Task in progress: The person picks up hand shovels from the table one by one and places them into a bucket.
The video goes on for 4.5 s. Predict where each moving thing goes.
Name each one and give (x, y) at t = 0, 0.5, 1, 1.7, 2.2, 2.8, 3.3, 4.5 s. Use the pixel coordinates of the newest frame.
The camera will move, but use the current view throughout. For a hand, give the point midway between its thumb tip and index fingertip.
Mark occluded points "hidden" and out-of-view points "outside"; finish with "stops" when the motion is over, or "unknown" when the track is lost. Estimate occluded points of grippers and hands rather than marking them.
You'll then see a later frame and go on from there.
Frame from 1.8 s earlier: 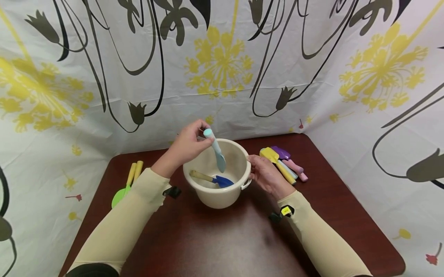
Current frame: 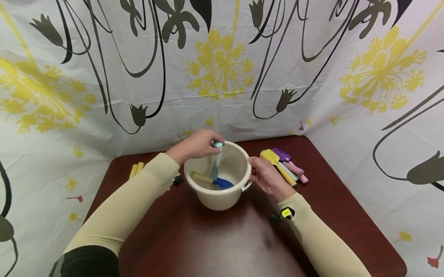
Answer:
light blue hand shovel: (216, 162) (216, 165) (216, 165) (219, 167) (222, 168) (226, 168) stops
left hand: (226, 148) (226, 152) (227, 153) (231, 158) (235, 157) (237, 159) (239, 160) (228, 143)

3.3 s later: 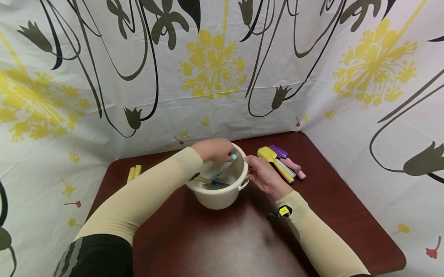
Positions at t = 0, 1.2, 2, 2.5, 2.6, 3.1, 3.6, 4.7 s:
green shovel with yellow handle: (130, 175) (130, 175) (130, 175) (130, 175) (130, 175) (130, 175) (130, 175) (111, 185)
left hand: (235, 159) (222, 143) (166, 150) (146, 158) (143, 159) (131, 167) (132, 169) (133, 174)

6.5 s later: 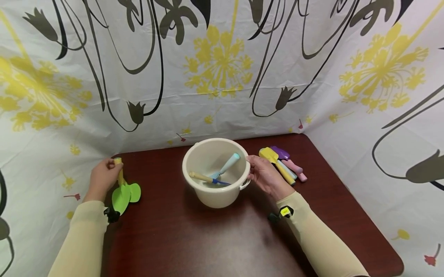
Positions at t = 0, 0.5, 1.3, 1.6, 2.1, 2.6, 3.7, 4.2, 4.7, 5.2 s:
green shovel with yellow handle: (121, 187) (120, 188) (117, 187) (120, 187) (126, 182) (131, 178) (140, 165) (149, 153) (162, 141) (177, 136)
left hand: (123, 164) (121, 164) (116, 165) (116, 166) (121, 162) (126, 158) (138, 142) (148, 131) (163, 117) (180, 114)

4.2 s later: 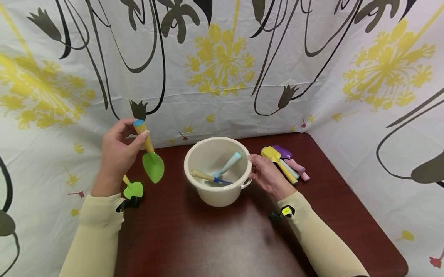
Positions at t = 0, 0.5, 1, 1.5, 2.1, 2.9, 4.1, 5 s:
green shovel with yellow handle: (150, 152) (162, 140) (178, 135) (198, 137) (206, 144) (211, 149) (215, 160) (214, 166)
left hand: (149, 129) (164, 116) (181, 112) (208, 119) (218, 130) (225, 133) (226, 144) (222, 151)

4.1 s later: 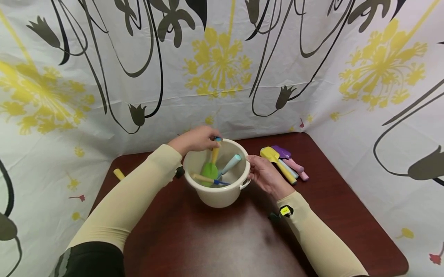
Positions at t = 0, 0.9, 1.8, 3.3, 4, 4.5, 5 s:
left hand: (224, 145) (220, 152) (221, 151) (221, 143) (181, 140) (146, 151) (131, 162)

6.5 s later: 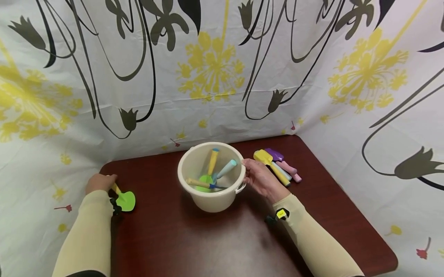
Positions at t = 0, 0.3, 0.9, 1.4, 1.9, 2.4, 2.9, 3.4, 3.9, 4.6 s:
green shovel with yellow handle: (120, 194) (120, 194) (120, 193) (122, 190) (126, 186) (129, 183) (129, 178) (129, 174) (133, 167) (136, 160)
left hand: (116, 182) (114, 183) (114, 181) (114, 171) (120, 164) (126, 159) (125, 155) (127, 152) (129, 146) (136, 137)

